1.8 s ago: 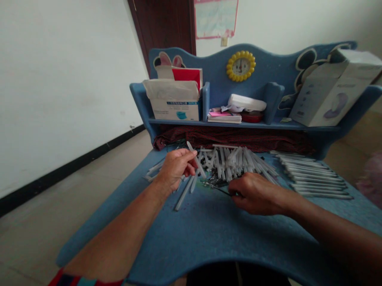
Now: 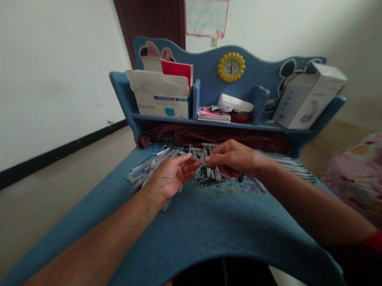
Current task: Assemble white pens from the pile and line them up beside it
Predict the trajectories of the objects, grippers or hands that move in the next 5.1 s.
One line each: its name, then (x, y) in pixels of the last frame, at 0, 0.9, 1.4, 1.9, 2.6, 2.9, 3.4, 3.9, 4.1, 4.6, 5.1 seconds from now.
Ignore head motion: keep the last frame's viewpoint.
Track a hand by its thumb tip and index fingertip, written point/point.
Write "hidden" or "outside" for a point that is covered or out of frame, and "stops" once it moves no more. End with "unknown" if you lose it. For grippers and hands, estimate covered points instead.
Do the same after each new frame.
translucent white pen barrel: (196, 158) (197, 158) (198, 159) (199, 160) (199, 160) (202, 162) stops
left hand: (191, 156)/(194, 155) (192, 157)/(194, 157) (193, 157)/(196, 158) (195, 158)/(197, 159) (196, 160)/(199, 160) (200, 161)/(203, 161) (203, 163)/(207, 163) (204, 163)/(207, 164) (204, 163)/(206, 164) (203, 162)/(204, 163) (204, 161)/(203, 162)
right hand: (206, 162)/(216, 171) (243, 180)/(242, 181) (251, 175)/(246, 176) (248, 181)/(244, 181) (234, 180)/(233, 174) (225, 177)/(226, 176) (224, 177)/(224, 176) (226, 176)/(224, 174) (226, 176)/(227, 178) stops

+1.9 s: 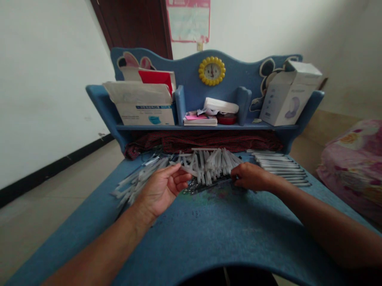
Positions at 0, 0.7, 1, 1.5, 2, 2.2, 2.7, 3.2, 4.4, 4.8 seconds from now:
left hand: (181, 167)/(183, 168) (183, 169)/(185, 169) (187, 170)/(189, 170) (190, 171)/(194, 171) (190, 171)/(193, 172) (190, 172)/(191, 173) (189, 171)/(189, 172) (190, 170)/(189, 171) (192, 171)/(189, 171) (193, 172)/(189, 170)
right hand: (239, 184)/(236, 184) (220, 188)/(220, 181) (211, 185)/(211, 183) (211, 185)/(211, 183) (212, 184)/(211, 182) (212, 184)/(214, 185) (211, 180)/(214, 186) (210, 182)/(213, 184) (211, 186)/(214, 187) (211, 181)/(216, 192)

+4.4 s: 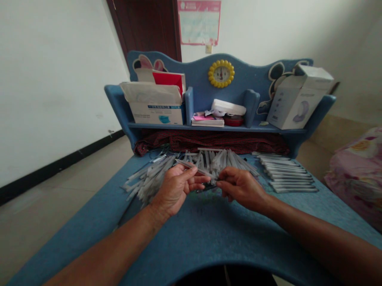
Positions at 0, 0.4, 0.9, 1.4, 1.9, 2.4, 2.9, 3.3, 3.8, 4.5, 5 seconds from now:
translucent white pen barrel: (195, 168) (196, 169) (194, 166) (174, 160) (151, 163) (144, 165) (179, 187) (192, 182) (194, 186) (195, 185) (198, 179)
translucent pen cap: hidden hidden hidden hidden (181, 170) (181, 170) (206, 168) (211, 171) (212, 178) (209, 180) (206, 174)
left hand: (199, 169)/(196, 168) (200, 169)/(196, 168) (195, 164)/(193, 165) (179, 156)/(178, 156) (168, 150)/(169, 153) (170, 153)/(169, 157) (198, 180)/(197, 184) (201, 184)/(202, 187) (202, 187)/(202, 195) (202, 186)/(197, 196) (202, 181)/(196, 192)
right hand: (216, 184)/(219, 186) (217, 179)/(222, 191) (214, 186)/(219, 196) (222, 180)/(225, 186) (189, 174)/(187, 174) (184, 175)/(184, 176) (209, 176)/(208, 173) (215, 173)/(213, 172) (217, 180)/(214, 180) (213, 182)/(214, 184) (210, 177)/(210, 177)

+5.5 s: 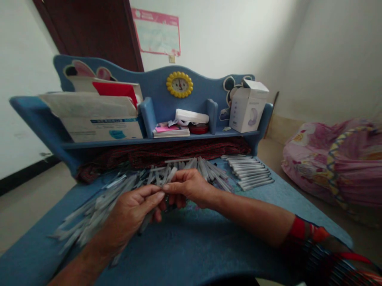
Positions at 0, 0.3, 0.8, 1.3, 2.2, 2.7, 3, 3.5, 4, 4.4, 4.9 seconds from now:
translucent white pen barrel: (157, 201) (193, 168) (251, 185) (252, 188) (256, 195) stops
translucent white pen barrel: hidden hidden hidden hidden (130, 231) (134, 209) (141, 195) (148, 191) (138, 187) (129, 186) (123, 184)
thin black ink refill: hidden hidden hidden hidden hidden hidden hidden (185, 205) (182, 206) (175, 200) (173, 198)
translucent pen cap: (171, 175) (195, 158) hidden hidden hidden hidden hidden hidden hidden hidden hidden
left hand: (167, 195)/(169, 199) (167, 194)/(170, 192) (161, 194)/(161, 191) (143, 193)/(142, 197) (130, 243)/(121, 251) (125, 227)/(121, 232) (146, 203)/(141, 206) (154, 195)/(150, 198) (143, 188)/(140, 190) (138, 186)/(134, 189) (133, 184)/(130, 186)
right hand: (159, 189)/(167, 194) (193, 175)/(197, 177) (254, 176)/(252, 180) (258, 178)/(254, 183) (209, 209)/(210, 211) (220, 186)/(220, 187) (209, 195)/(210, 197) (204, 198)/(204, 201) (196, 205)/(196, 208) (191, 204)/(191, 209) (190, 202)/(190, 208)

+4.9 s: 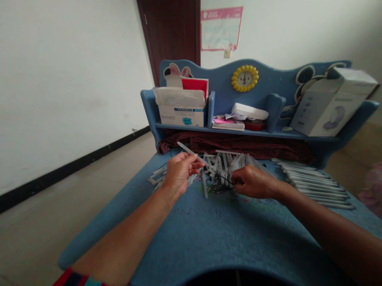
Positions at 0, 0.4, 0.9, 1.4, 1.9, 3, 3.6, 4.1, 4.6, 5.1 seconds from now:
translucent white pen barrel: (192, 154) (196, 157) (194, 156) (197, 158) (198, 156) (198, 156) (201, 157) (201, 157) (203, 156) (206, 154)
thin black ink refill: (224, 178) (221, 175) (208, 164) hidden hidden hidden hidden hidden hidden hidden
left hand: (198, 157)/(196, 158) (203, 160)/(201, 162) (200, 159)/(199, 158) (200, 159)/(201, 158) (198, 158)/(200, 156) (202, 158)/(201, 157) (205, 159)/(204, 158) (206, 159)/(205, 159) (208, 157)/(205, 157) (212, 155)/(208, 156)
right hand: (240, 186)/(239, 191) (236, 182)/(233, 186) (216, 166)/(218, 168) (215, 170)/(221, 172) (251, 176)/(251, 177) (222, 168)/(220, 170) (224, 169)/(223, 172) (224, 170)/(224, 174) (225, 166)/(223, 169) (227, 161)/(226, 165)

